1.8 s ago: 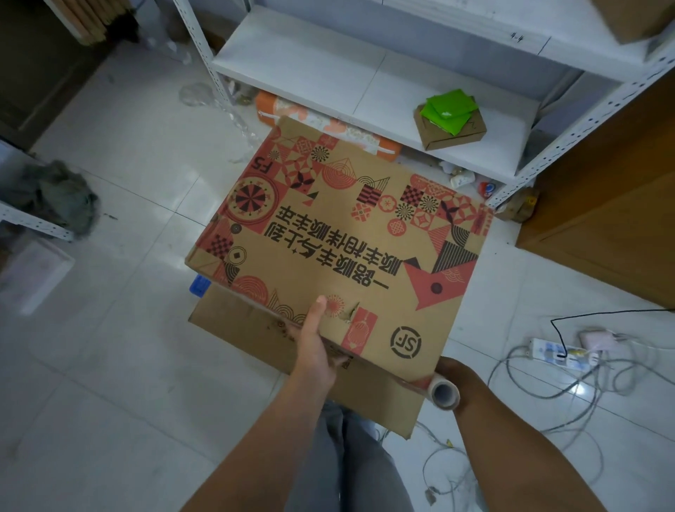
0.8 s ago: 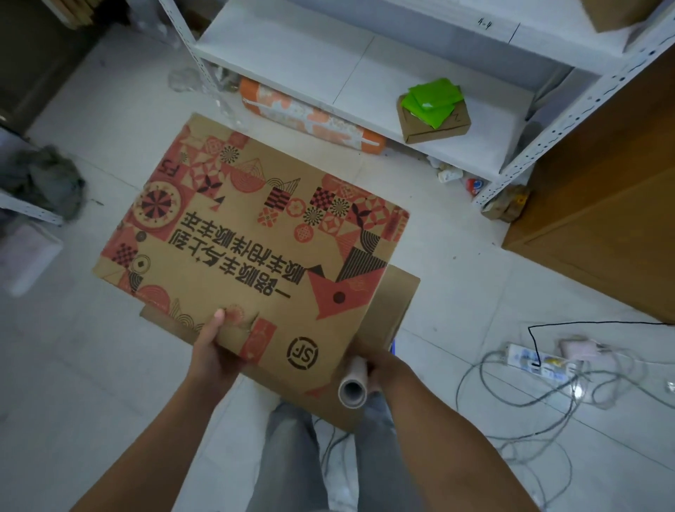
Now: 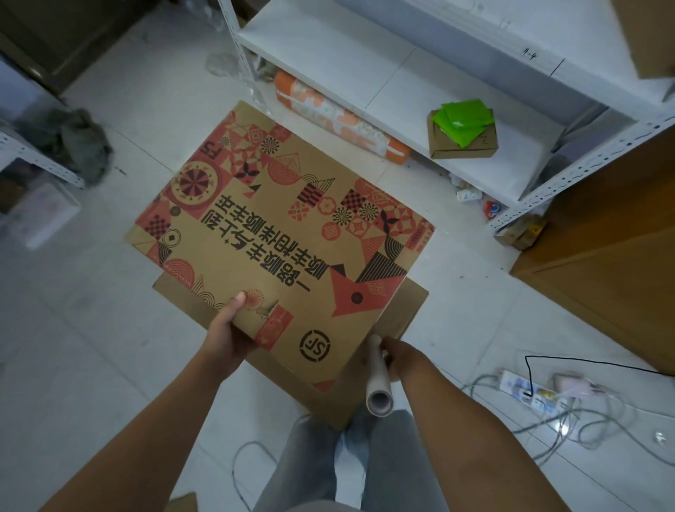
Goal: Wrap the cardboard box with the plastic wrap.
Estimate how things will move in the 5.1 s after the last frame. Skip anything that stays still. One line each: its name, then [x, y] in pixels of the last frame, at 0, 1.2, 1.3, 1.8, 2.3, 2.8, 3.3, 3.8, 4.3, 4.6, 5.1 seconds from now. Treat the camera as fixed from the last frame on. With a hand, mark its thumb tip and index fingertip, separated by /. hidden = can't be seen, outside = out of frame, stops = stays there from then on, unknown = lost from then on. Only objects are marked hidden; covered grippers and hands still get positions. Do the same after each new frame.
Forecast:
brown cardboard box with red print: [282, 241] [289, 236] [287, 237] [287, 239] [291, 235] [294, 233] [299, 224] [297, 230] [303, 240] stops
roll of clear plastic wrap: [378, 377] [384, 363] [383, 367] [408, 346] [402, 319] [400, 329] [400, 324] [413, 345] [403, 294] [420, 307] [415, 287]
left hand: [246, 294]/[273, 291] [256, 291]/[264, 283] [245, 295]/[262, 284] [244, 295]/[256, 290] [243, 287]/[254, 282] [232, 284]/[231, 293] [297, 305]/[260, 343] [299, 315]/[273, 345] [299, 315]/[269, 341] [301, 312]/[274, 335] [300, 314]/[269, 340]
right hand: [378, 345]/[376, 357] [383, 330]/[379, 335] [373, 338]/[370, 340] [392, 326]/[385, 335] [394, 319]/[393, 325] [402, 315]/[398, 317] [400, 317]/[399, 320] [390, 316]/[395, 317] [405, 304]/[407, 318] [400, 298]/[406, 311] [407, 295]/[404, 300]

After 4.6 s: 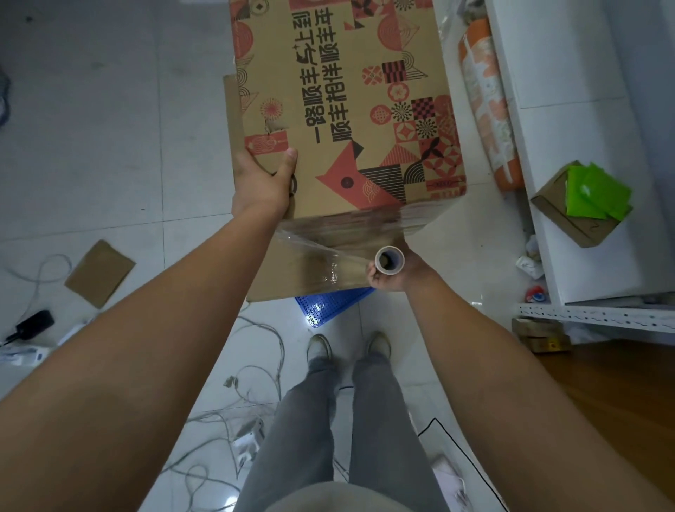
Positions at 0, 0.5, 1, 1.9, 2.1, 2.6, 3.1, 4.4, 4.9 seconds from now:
brown cardboard box with red print: [346, 100] [345, 97] [348, 88] [345, 89] [346, 85] [347, 84] [344, 85] [347, 90] [366, 77]
roll of clear plastic wrap: [388, 264] [401, 248] [409, 255] [421, 245] [424, 246] [441, 239] [447, 242] [464, 220] [464, 220]
left hand: [291, 147]/[259, 154] [289, 148]/[252, 153] [292, 148]/[256, 155] [290, 149]/[253, 153] [290, 148]/[255, 154] [290, 148]/[257, 156] [289, 149]/[255, 156] [292, 146]/[232, 146] [377, 169]/[345, 135]
right hand: [380, 244]/[374, 256] [388, 245]/[382, 251] [389, 249]/[390, 254] [412, 242]/[403, 250] [410, 242]/[403, 253] [422, 237]/[414, 254] [425, 246]/[421, 254] [445, 226]/[435, 236] [443, 221]/[437, 229]

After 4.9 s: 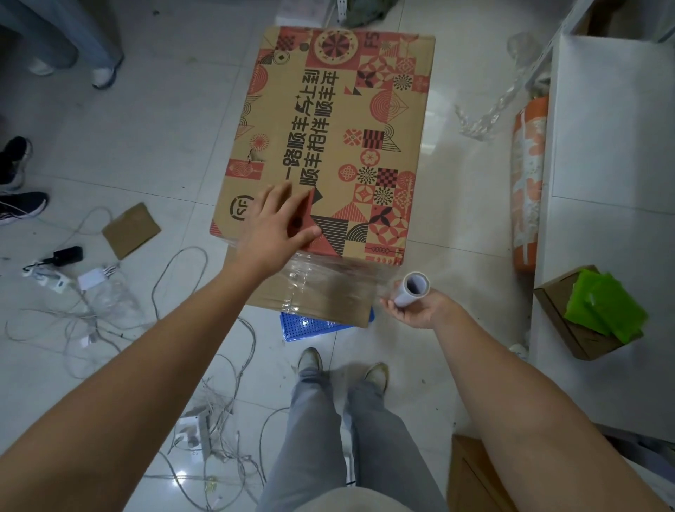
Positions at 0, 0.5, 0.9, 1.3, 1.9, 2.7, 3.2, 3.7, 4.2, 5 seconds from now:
roll of clear plastic wrap: [410, 290] [413, 281] [418, 275] [417, 271] [410, 258] [421, 256] [422, 250] [420, 257] [419, 254] [433, 251]
left hand: [318, 223]/[304, 185] [315, 230]/[299, 189] [317, 231]/[301, 191] [319, 230]/[300, 198] [310, 211]/[300, 203] [306, 223]/[290, 233] [308, 226]/[292, 233] [304, 224]/[288, 231] [311, 223]/[312, 206] [307, 227]/[303, 211]
right hand: [391, 285]/[381, 291] [397, 276]/[391, 281] [396, 271]/[392, 276] [401, 266]/[392, 274] [400, 250]/[390, 273] [407, 255]/[391, 277] [406, 256]/[405, 268] [403, 262]/[407, 264] [427, 255]/[418, 259] [426, 240]/[428, 254]

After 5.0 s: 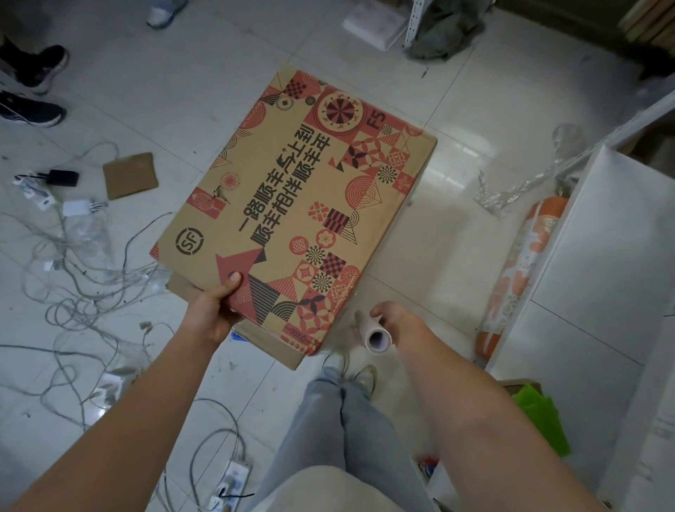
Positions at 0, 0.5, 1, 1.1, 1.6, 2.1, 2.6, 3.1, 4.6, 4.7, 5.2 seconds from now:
roll of clear plastic wrap: [372, 331] [380, 328] [391, 310] [387, 307] [397, 306] [401, 306] [404, 275] [410, 283] [418, 250] [428, 259] [431, 240]
left hand: [245, 278]/[241, 265] [243, 279]/[234, 263] [244, 278]/[229, 264] [241, 277]/[222, 262] [235, 273]/[209, 260] stops
right hand: [370, 318]/[367, 331] [360, 312]/[364, 321] [373, 296]/[373, 306] [369, 299]/[368, 300] [395, 292]/[393, 301] [381, 289]/[391, 295] [403, 274]/[396, 278] [385, 275]/[394, 281] [395, 250]/[406, 251] [400, 254]/[408, 257] [410, 231]/[414, 241]

